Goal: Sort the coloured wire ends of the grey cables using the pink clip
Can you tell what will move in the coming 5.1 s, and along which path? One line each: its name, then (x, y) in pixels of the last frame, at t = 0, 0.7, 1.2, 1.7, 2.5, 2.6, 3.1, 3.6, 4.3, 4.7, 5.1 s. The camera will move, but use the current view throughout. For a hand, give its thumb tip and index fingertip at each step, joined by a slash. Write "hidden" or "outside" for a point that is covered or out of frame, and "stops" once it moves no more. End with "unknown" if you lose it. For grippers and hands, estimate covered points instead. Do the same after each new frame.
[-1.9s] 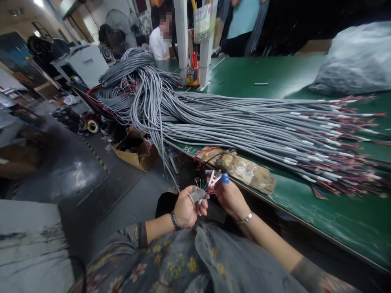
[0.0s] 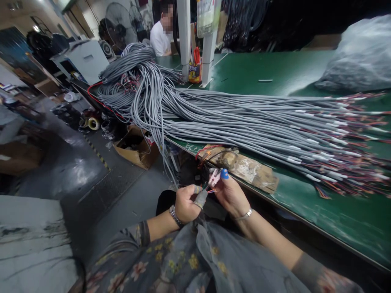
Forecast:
left hand: (205, 191)/(205, 197) (207, 197)/(204, 203) (208, 192)/(204, 198) (214, 202)/(208, 210) (204, 193)/(204, 201) (206, 194)/(204, 202) (206, 194)/(204, 202) (207, 197)/(203, 203) (212, 204)/(205, 209) (211, 205)/(204, 210) (211, 195)/(208, 201)
right hand: (222, 170)/(213, 172) (208, 193)/(207, 194) (210, 194)/(209, 192) (201, 194)/(205, 197) (205, 193)/(208, 196) (204, 192)/(205, 193) (203, 192)/(204, 194) (210, 191)/(206, 191) (204, 194)/(206, 193) (201, 194)/(204, 195) (223, 174)/(211, 182)

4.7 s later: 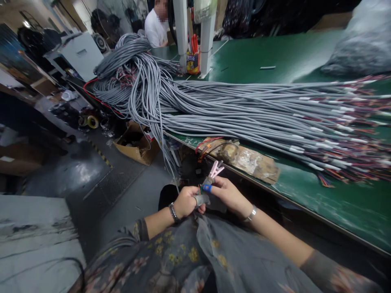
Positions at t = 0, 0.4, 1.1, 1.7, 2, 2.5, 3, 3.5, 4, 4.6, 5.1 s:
grey cable with coloured wire ends: (200, 196) (201, 189) (203, 186) (202, 188) (202, 187) (202, 187) (201, 187) (202, 185) (200, 188) (201, 191) (201, 191)
left hand: (212, 197)/(205, 203) (211, 187)/(209, 194) (211, 185)/(208, 189) (210, 185)/(209, 192) (211, 184)/(209, 191) (211, 184)/(210, 191) (208, 184)/(207, 191) (211, 181)/(209, 188) (208, 185)/(204, 191) (213, 191)/(208, 200) (213, 191)/(208, 198)
right hand: (201, 187)/(204, 188) (223, 166)/(211, 175) (222, 160)/(210, 168) (220, 165)/(212, 170) (225, 165)/(212, 173) (224, 163)/(211, 168) (221, 165)/(213, 169) (222, 164)/(212, 167) (221, 175)/(208, 180) (206, 187)/(206, 189) (206, 186)/(207, 189)

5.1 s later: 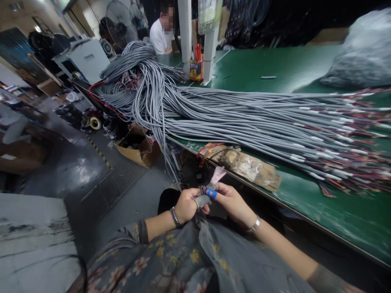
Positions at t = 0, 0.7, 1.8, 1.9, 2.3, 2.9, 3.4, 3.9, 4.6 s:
grey cable with coloured wire ends: (202, 196) (203, 192) (203, 192) (201, 190) (202, 189) (202, 189) (202, 189) (202, 188) (199, 193)
left hand: (214, 196)/(209, 204) (210, 192)/(208, 198) (211, 190)/(208, 198) (210, 188)/(208, 195) (210, 186)/(209, 194) (211, 189)/(208, 195) (210, 186)/(207, 192) (210, 185)/(208, 191) (210, 193)/(204, 195)
right hand: (207, 191)/(208, 194) (226, 172)/(213, 180) (221, 172)/(215, 178) (222, 172)/(214, 177) (225, 170)/(212, 177) (228, 168)/(214, 174) (222, 171)/(214, 176) (226, 171)/(211, 176) (229, 175)/(217, 177)

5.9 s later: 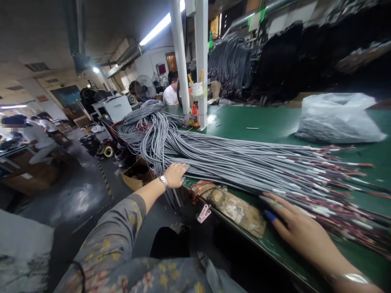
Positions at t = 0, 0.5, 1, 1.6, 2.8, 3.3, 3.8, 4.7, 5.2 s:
bunch of grey cables: hidden hidden hidden hidden (85, 173) (157, 219) (175, 213) (155, 217) (168, 220)
left hand: (181, 180)/(188, 167) (186, 179)/(188, 171) (184, 168)/(189, 161) (205, 177)/(216, 168) (98, 155)/(110, 152) (157, 267)/(165, 257) (187, 222)/(185, 231) (156, 220)/(163, 231) (178, 240)/(188, 228)
right hand: (269, 211)/(258, 201) (277, 202)/(269, 194) (286, 197)/(273, 188) (301, 196)/(288, 188) unknown

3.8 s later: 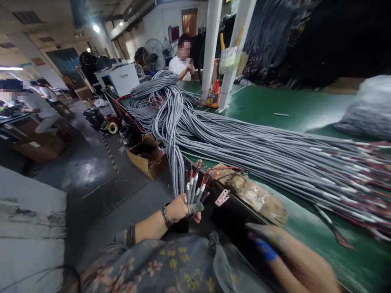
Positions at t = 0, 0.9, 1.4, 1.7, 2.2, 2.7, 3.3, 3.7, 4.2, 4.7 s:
bunch of grey cables: (191, 195) (168, 197) (182, 201) (193, 200) (192, 201) (191, 199) (190, 199) (190, 199) (192, 200) (189, 197)
left hand: (206, 206)/(199, 213) (170, 201)/(175, 210) (195, 222)/(202, 210) (213, 217)/(206, 221) (212, 217)/(202, 220) (212, 209)/(204, 217) (208, 208)/(203, 219) (208, 206)/(204, 218) (209, 208)/(204, 220) (204, 204)/(202, 216)

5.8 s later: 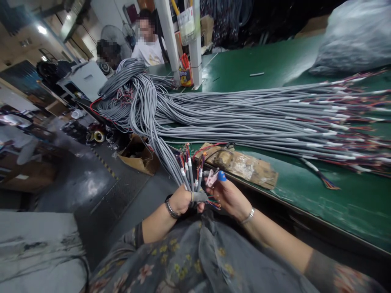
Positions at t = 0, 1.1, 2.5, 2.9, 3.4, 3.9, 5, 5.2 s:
bunch of grey cables: (189, 180) (188, 179) (187, 186) (186, 186) (186, 186) (185, 183) (184, 188) (184, 188)
left hand: (210, 197)/(204, 200) (208, 194)/(204, 198) (209, 191)/(205, 201) (207, 194)/(203, 204) (206, 192)/(204, 203) stops

